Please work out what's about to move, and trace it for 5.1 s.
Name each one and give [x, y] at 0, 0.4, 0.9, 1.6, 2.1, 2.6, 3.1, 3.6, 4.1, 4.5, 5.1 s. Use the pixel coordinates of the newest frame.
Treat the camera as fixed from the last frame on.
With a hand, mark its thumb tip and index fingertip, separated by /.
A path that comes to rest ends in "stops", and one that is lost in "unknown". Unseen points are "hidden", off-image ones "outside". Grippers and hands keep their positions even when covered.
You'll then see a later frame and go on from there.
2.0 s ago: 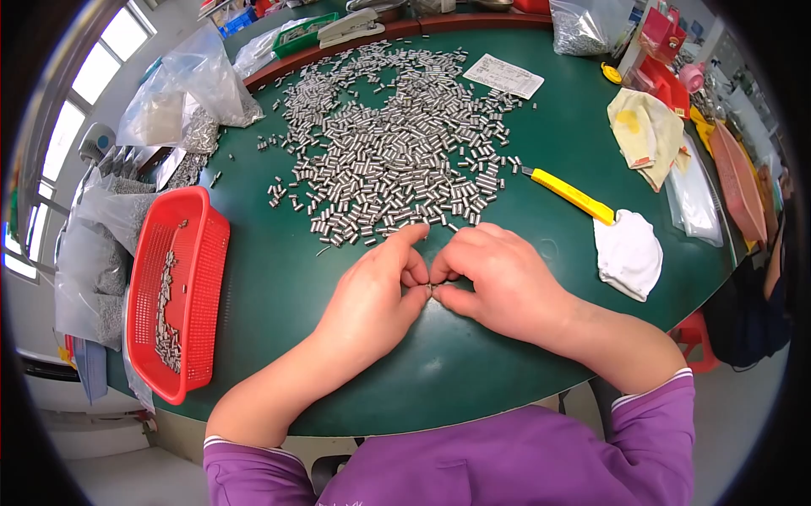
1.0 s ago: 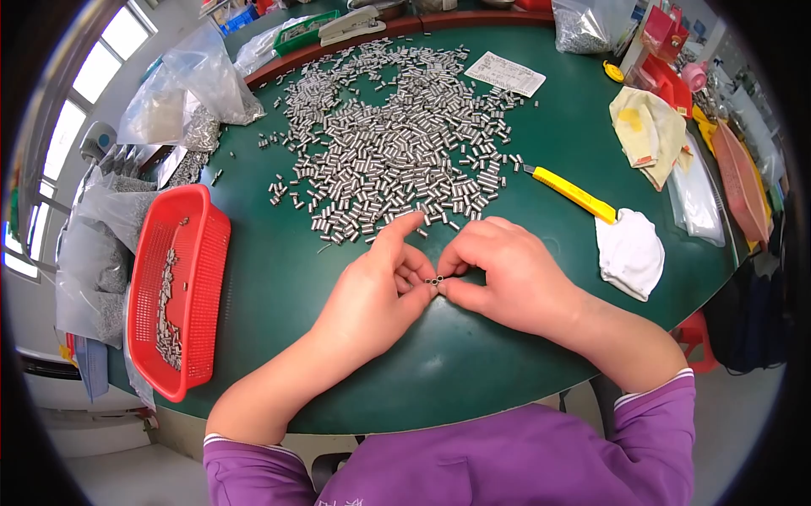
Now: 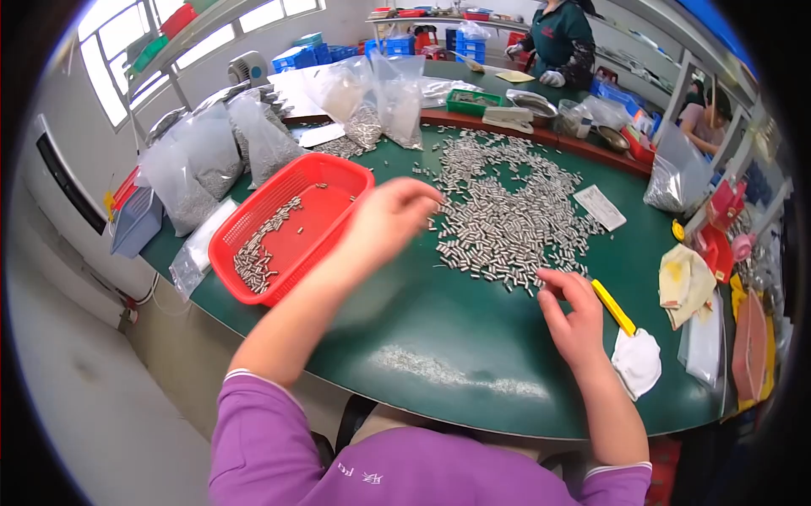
left hand: [424, 205]/[430, 201] [327, 186]/[325, 193] [503, 254]/[506, 243] [503, 250]/[514, 247] [507, 245]/[512, 237] [495, 316]/[507, 297] [488, 319]/[511, 283] [489, 319]/[517, 281] [490, 320]/[519, 281] [492, 323]/[523, 286] [487, 314]/[519, 280]
right hand: [541, 295]/[540, 275] [543, 287]/[546, 279] [566, 271]/[568, 259] [559, 272]/[560, 262] [555, 275]/[556, 265] [519, 317]/[520, 303] [519, 321]/[520, 314] [527, 322]/[524, 313] [525, 317]/[523, 309] [531, 323]/[529, 317] [540, 316]/[532, 305]

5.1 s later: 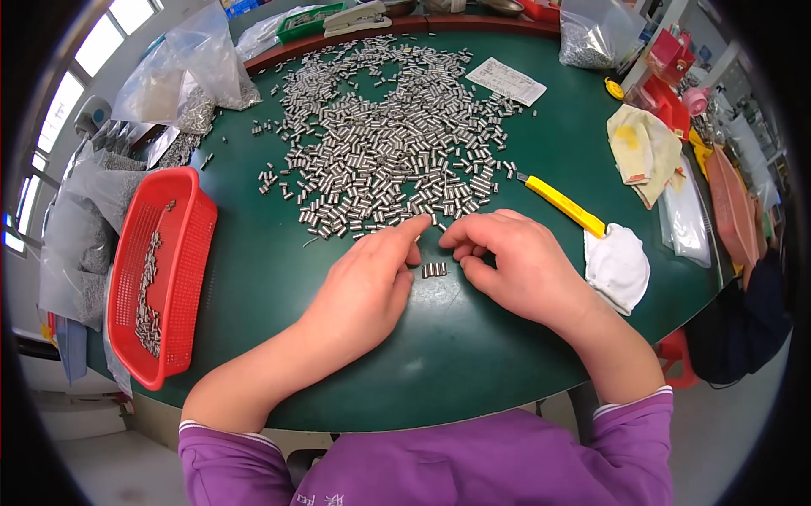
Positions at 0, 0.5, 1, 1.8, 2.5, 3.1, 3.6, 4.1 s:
left hand: [400, 276]/[424, 219] [397, 276]/[424, 221] [411, 276]/[422, 217] [418, 293]/[428, 222] [419, 289]/[427, 224] [427, 278]/[417, 218] [424, 272]/[416, 222] [420, 267]/[420, 227]
right hand: [471, 256]/[455, 244] [469, 264]/[446, 254] [445, 275]/[444, 265] [447, 285]/[448, 266] [444, 283]/[447, 271] [442, 278]/[443, 261] [440, 273]/[441, 246] [437, 273]/[437, 245]

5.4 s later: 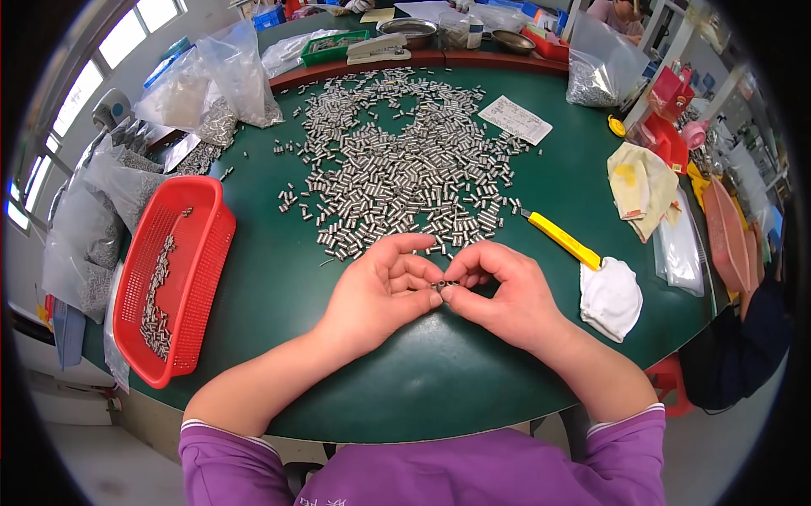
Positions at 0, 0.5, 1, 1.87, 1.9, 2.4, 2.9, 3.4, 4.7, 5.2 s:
yellow utility knife: [563, 238] [563, 238] [563, 238] [563, 238] [563, 238] [566, 234] [499, 299] [492, 305] [495, 288] [499, 284]
small bunch of metal sleeves: [444, 286] [445, 285] [461, 262] hidden hidden hidden hidden hidden hidden hidden
single metal sleeve: hidden hidden [396, 216] [412, 247] [413, 248] [422, 264] [417, 275] [423, 285] [420, 292] [421, 282]
left hand: [437, 294]/[429, 242] [438, 296]/[429, 237] [394, 228]/[379, 168] [147, 165]/[130, 128] [170, 164]/[149, 118] [413, 273]/[412, 203] [415, 284]/[410, 210] [418, 290]/[417, 219] [409, 296]/[409, 253] [416, 289]/[417, 265]
right hand: [449, 294]/[452, 277] [448, 293]/[455, 277] [457, 271]/[462, 258] [255, 222]/[239, 183] [293, 200]/[281, 161] [543, 233]/[553, 218] [465, 307]/[450, 274] [460, 308]/[443, 285] [467, 309]/[443, 290] [471, 304]/[446, 282]

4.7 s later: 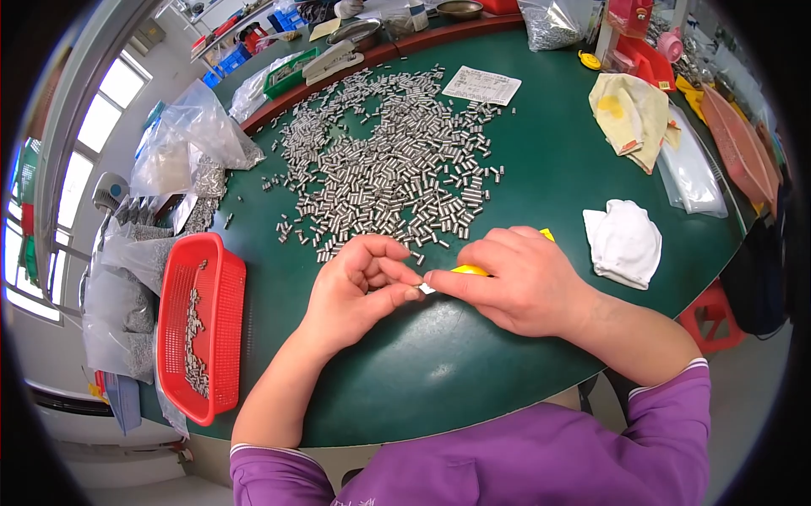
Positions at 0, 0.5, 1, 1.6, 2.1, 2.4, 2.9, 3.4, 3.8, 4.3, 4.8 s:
single metal sleeve: [419, 286] [417, 276] [418, 276] [419, 275] [420, 282] [408, 274] [412, 277] [417, 280] [416, 274] stops
left hand: [410, 291]/[400, 250] [414, 284]/[408, 261] [414, 288]/[410, 273] [414, 282]/[410, 272] [410, 276]/[418, 285] [399, 266]/[415, 283] [415, 284]/[405, 266] [415, 288]/[409, 274] [411, 279]/[415, 276] [416, 281]/[410, 242] [416, 285]/[403, 256]
right hand: [470, 292]/[436, 280] [472, 286]/[435, 271] [465, 285]/[440, 267] [463, 284]/[439, 268] [471, 283]/[434, 273] [470, 278]/[443, 254] [466, 283]/[441, 265] [467, 287]/[439, 270] [469, 280]/[439, 259] [462, 283]/[438, 266] [465, 283]/[439, 266]

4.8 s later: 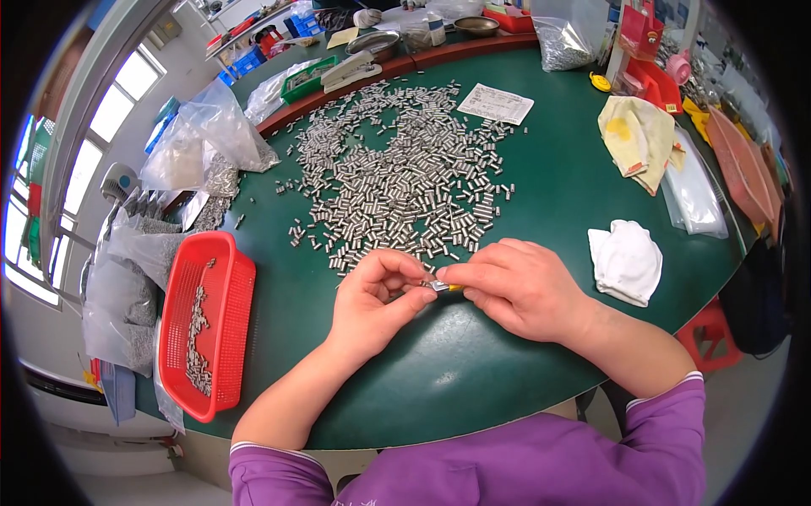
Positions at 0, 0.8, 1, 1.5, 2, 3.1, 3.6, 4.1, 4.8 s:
yellow utility knife: [482, 283] [481, 286] [481, 285] [484, 289] [486, 278] [489, 267] [540, 197] [555, 194] [566, 194]
left hand: [426, 294]/[415, 266] [431, 296]/[413, 227] [431, 295]/[411, 227] [426, 293]/[392, 218] [423, 299]/[406, 244] [414, 284]/[408, 277] [405, 261]/[424, 265] [371, 236]/[364, 236] [315, 276]/[316, 274]
right hand: [473, 294]/[450, 277] [473, 295]/[450, 280] [473, 293]/[450, 276] [472, 295]/[448, 279] [474, 298]/[451, 283] [479, 289]/[448, 271] [540, 207]/[520, 171] [542, 197]/[532, 165] [502, 231]/[505, 227]

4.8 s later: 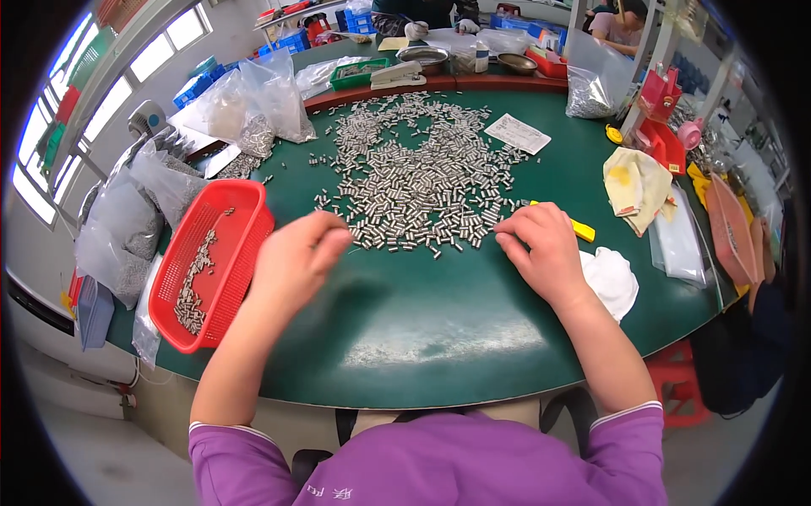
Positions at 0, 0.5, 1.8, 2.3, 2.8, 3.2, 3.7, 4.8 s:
yellow utility knife: [563, 220] [563, 220] [563, 220] [563, 220] [563, 220] [563, 220] [559, 218] [497, 212]
single metal sleeve: hidden hidden hidden hidden hidden [420, 274] [423, 255] [414, 238]
left hand: [337, 233]/[334, 236] [411, 262]/[423, 222] [409, 273]/[426, 220] [404, 277]/[420, 226] [413, 283]/[426, 224] [414, 282]/[425, 225] [412, 259]/[417, 250] [405, 231]/[417, 234]
right hand: [501, 236]/[504, 233] [468, 251]/[468, 246] [461, 271]/[452, 270] [459, 274]/[448, 275] [463, 272]/[455, 271] [461, 286]/[448, 286] [534, 209]/[538, 204] [495, 213]/[492, 196]

